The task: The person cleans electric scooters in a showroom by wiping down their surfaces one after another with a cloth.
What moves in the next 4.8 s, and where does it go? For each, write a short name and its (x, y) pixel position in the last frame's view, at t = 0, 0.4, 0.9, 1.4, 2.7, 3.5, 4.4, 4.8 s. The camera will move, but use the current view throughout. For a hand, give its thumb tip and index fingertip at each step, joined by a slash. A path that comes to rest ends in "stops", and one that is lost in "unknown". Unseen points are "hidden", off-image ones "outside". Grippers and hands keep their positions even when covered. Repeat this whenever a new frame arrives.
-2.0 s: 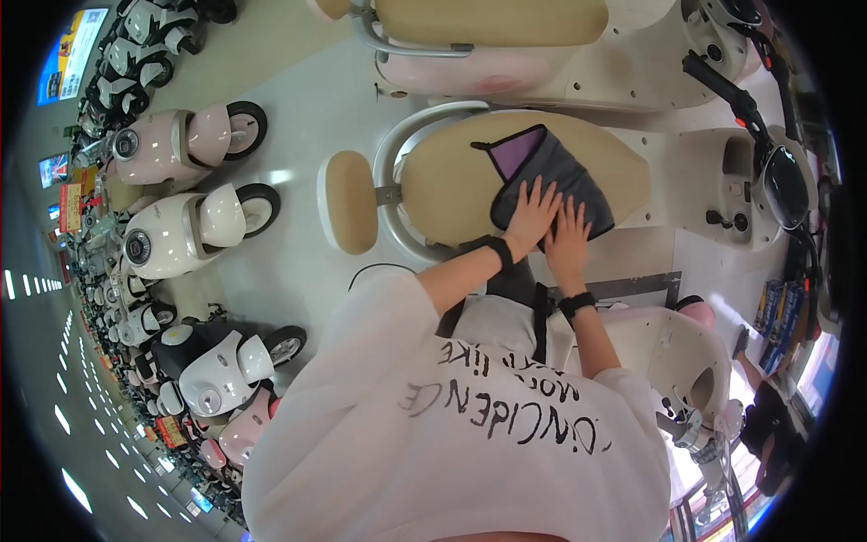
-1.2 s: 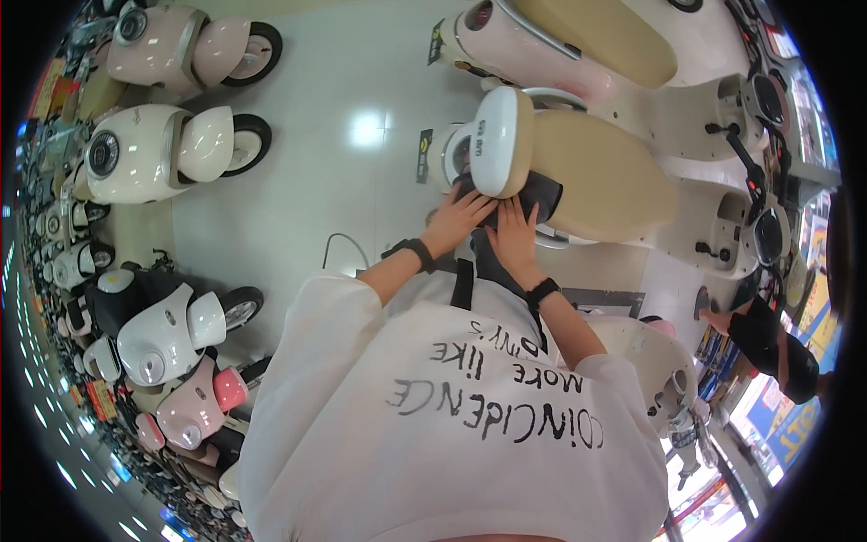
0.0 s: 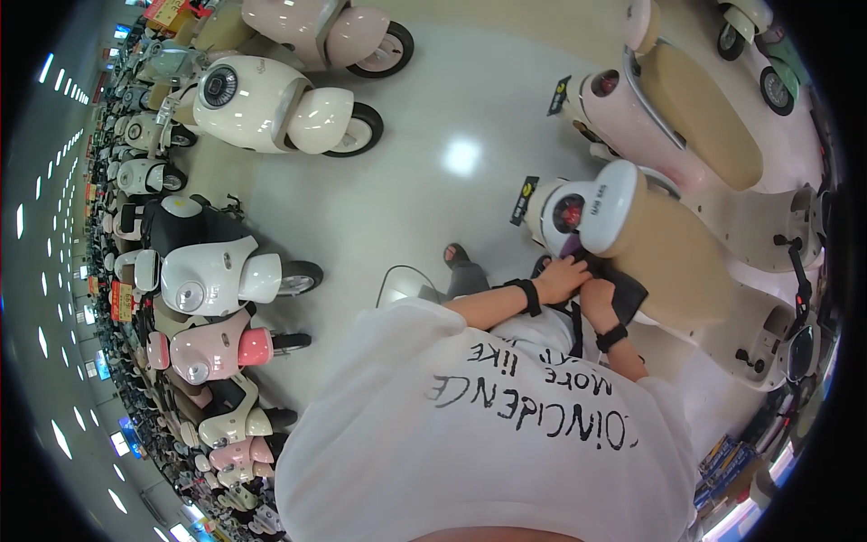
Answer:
purple and gray cleaning cloth: (603, 278) (487, 262) (440, 226) (389, 163) (240, 109) (241, 108) (216, 107) (198, 110)
left hand: (571, 289)/(587, 278) (482, 259)/(481, 253) (419, 227)/(420, 241) (370, 180)/(376, 194) (236, 111)/(225, 120) (242, 111)/(231, 97) (205, 130)/(200, 129) (177, 125)/(172, 126)
right hand: (582, 296)/(585, 292) (505, 268)/(512, 262) (454, 204)/(467, 197) (405, 126)/(401, 121) (238, 105)/(234, 101) (262, 90)/(248, 84) (227, 86)/(215, 84) (219, 99)/(205, 91)

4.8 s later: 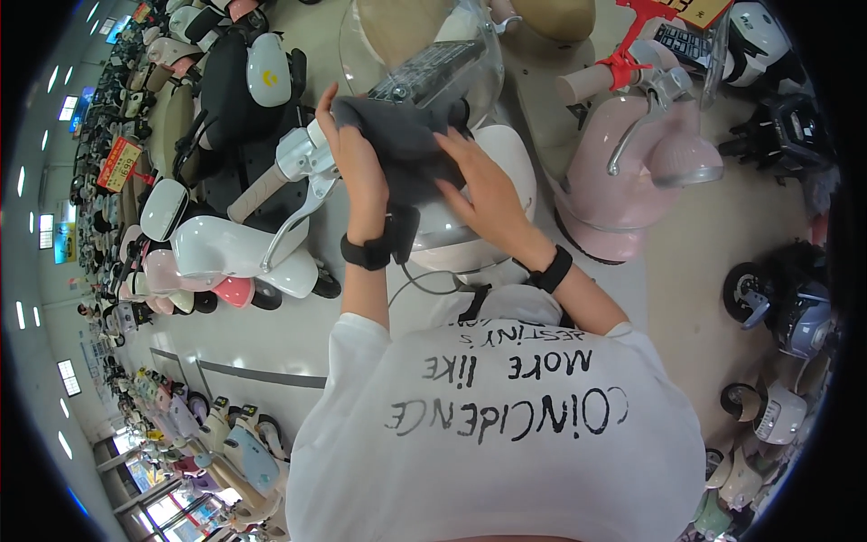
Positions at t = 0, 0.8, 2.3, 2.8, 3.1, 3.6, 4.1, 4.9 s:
purple and gray cleaning cloth: (401, 146) (386, 132) (500, 252) (476, 273) (472, 204) (483, 203) (480, 191) (477, 186)
left hand: (346, 114)/(340, 89) (350, 101)/(337, 73) (448, 293)/(447, 280) (427, 272)/(419, 269) (436, 181)/(405, 158) (465, 174)/(467, 165) (456, 241)/(431, 215) (513, 238)/(523, 195)
right hand: (445, 184)/(443, 138) (420, 183)/(413, 138) (555, 291)/(564, 287) (578, 251)/(587, 247) (512, 202)/(519, 160) (487, 169)/(478, 164) (453, 231)/(443, 205) (530, 201)/(521, 184)

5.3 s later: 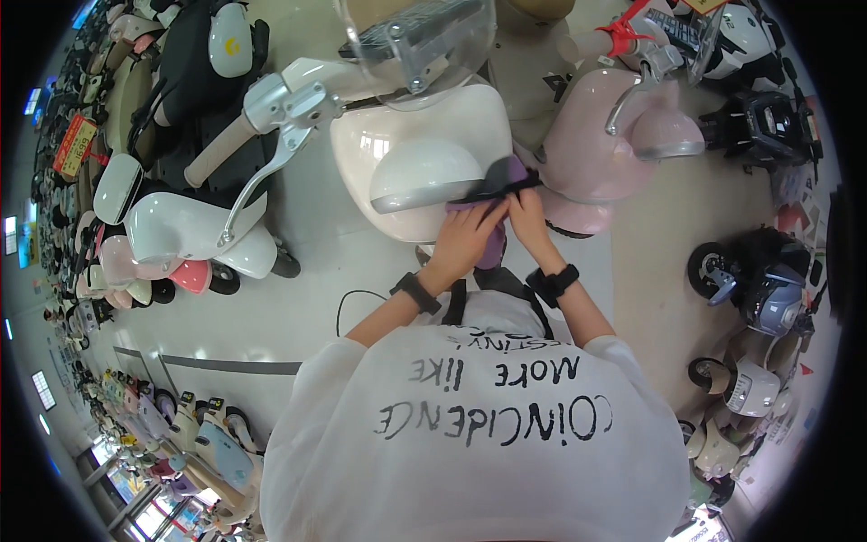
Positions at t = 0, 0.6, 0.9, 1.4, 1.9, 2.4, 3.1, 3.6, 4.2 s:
purple and gray cleaning cloth: (493, 201) (467, 183) (432, 228) (420, 221) (453, 227) (467, 273) (573, 245) (630, 136) (621, 163)
left hand: (487, 232)/(494, 207) (463, 224)/(459, 212) (419, 252)/(417, 238) (403, 217)/(396, 200) (446, 248)/(442, 228) (461, 297)/(456, 287) (565, 255)/(551, 233) (597, 108)/(594, 88) (624, 148)/(625, 124)
right hand: (509, 195)/(509, 197) (463, 200)/(463, 186) (436, 232)/(442, 231) (418, 236)/(430, 240) (440, 226)/(456, 199) (476, 269)/(481, 264) (601, 220)/(602, 217) (660, 136)/(674, 117) (626, 127)/(614, 118)

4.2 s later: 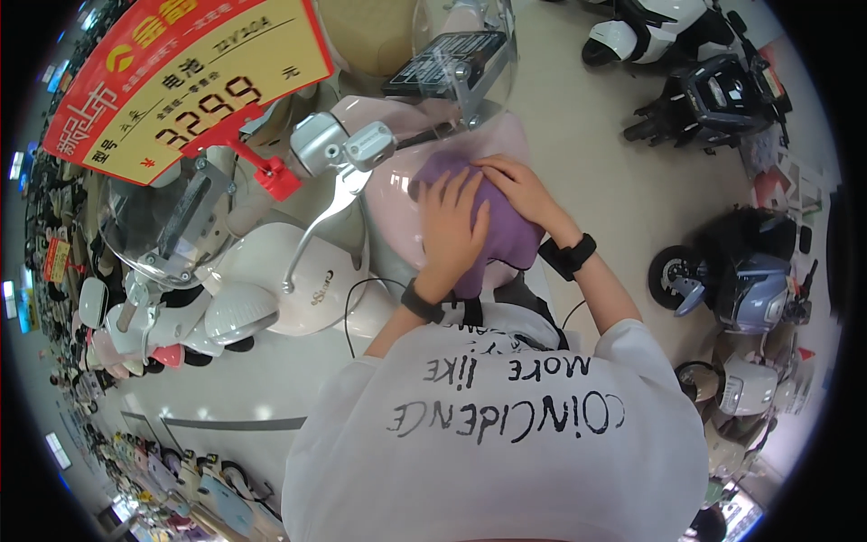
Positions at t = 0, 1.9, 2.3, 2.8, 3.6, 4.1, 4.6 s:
purple and gray cleaning cloth: (485, 221) (471, 206) (457, 232) (451, 243) (460, 240) (466, 210) (463, 232)
left hand: (480, 206)/(478, 177) (427, 215)/(426, 198) (426, 239)/(417, 224) (419, 229)/(415, 215) (427, 230)/(421, 217) (517, 239)/(522, 208) (493, 282)/(506, 269)
right hand: (489, 175)/(479, 166) (439, 236)/(437, 203) (430, 269)/(415, 245) (431, 277)/(427, 236) (433, 242)/(431, 216) (530, 206)/(526, 188) (518, 270)/(522, 255)

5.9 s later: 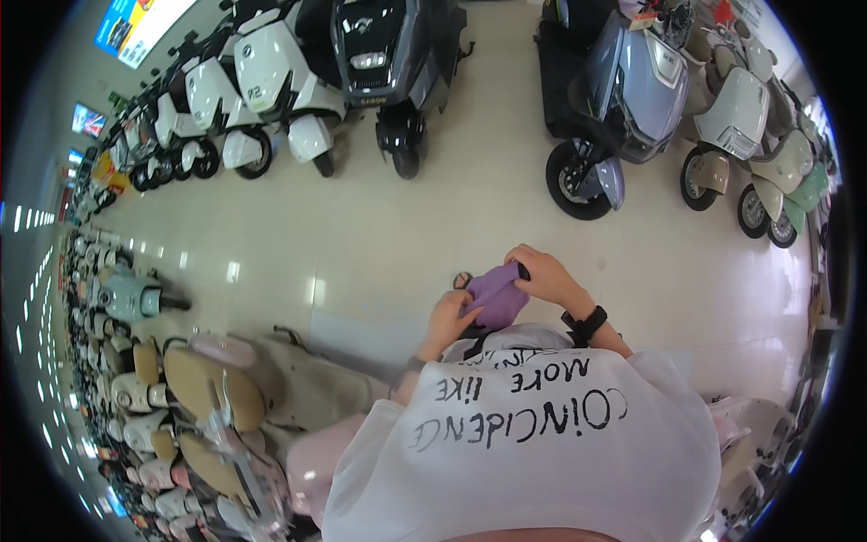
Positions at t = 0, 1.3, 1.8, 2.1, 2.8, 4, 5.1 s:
purple and gray cleaning cloth: (496, 297) (386, 73) (396, 65) (374, 52) (417, 58) (390, 80) (370, 60)
left hand: (480, 309)/(470, 301) (373, 99)/(370, 100) (398, 77)/(395, 59) (380, 55)/(371, 42) (416, 71)/(422, 50) (397, 101)/(393, 82) (380, 65)/(377, 48)
right hand: (519, 281)/(511, 266) (422, 60)/(421, 49) (397, 74)/(399, 52) (377, 56)/(378, 37) (418, 67)/(428, 48) (392, 86)/(390, 65) (381, 60)/(382, 44)

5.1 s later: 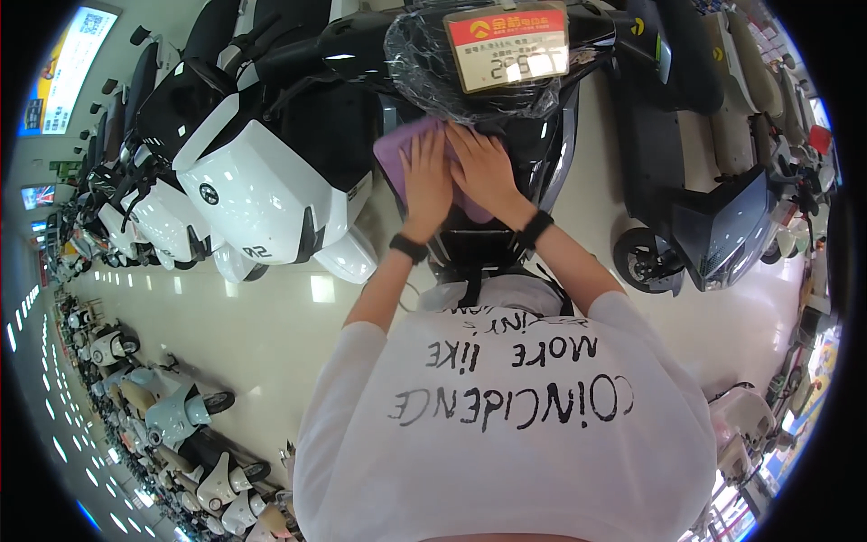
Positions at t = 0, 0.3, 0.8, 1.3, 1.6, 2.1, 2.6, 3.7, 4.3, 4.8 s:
purple and gray cleaning cloth: (433, 163) (460, 179) (443, 164) (484, 195) (496, 147) (509, 193) (518, 143) (469, 196) (462, 159) (466, 125)
left hand: (449, 168)/(441, 136) (467, 205)/(468, 173) (457, 169)/(453, 135) (490, 214)/(493, 184) (505, 150)/(505, 116) (512, 233)/(523, 204) (532, 182)/(534, 148) (480, 232)/(467, 206) (476, 193)/(463, 168) (485, 140)/(479, 107)
right hand: (457, 167)/(451, 132) (485, 202)/(479, 167) (469, 169)/(464, 131) (508, 209)/(503, 178) (511, 146)/(516, 113) (522, 203)/(528, 174) (535, 147)/(539, 120) (477, 222)/(464, 194) (474, 183)/(458, 151) (493, 135)/(491, 98)

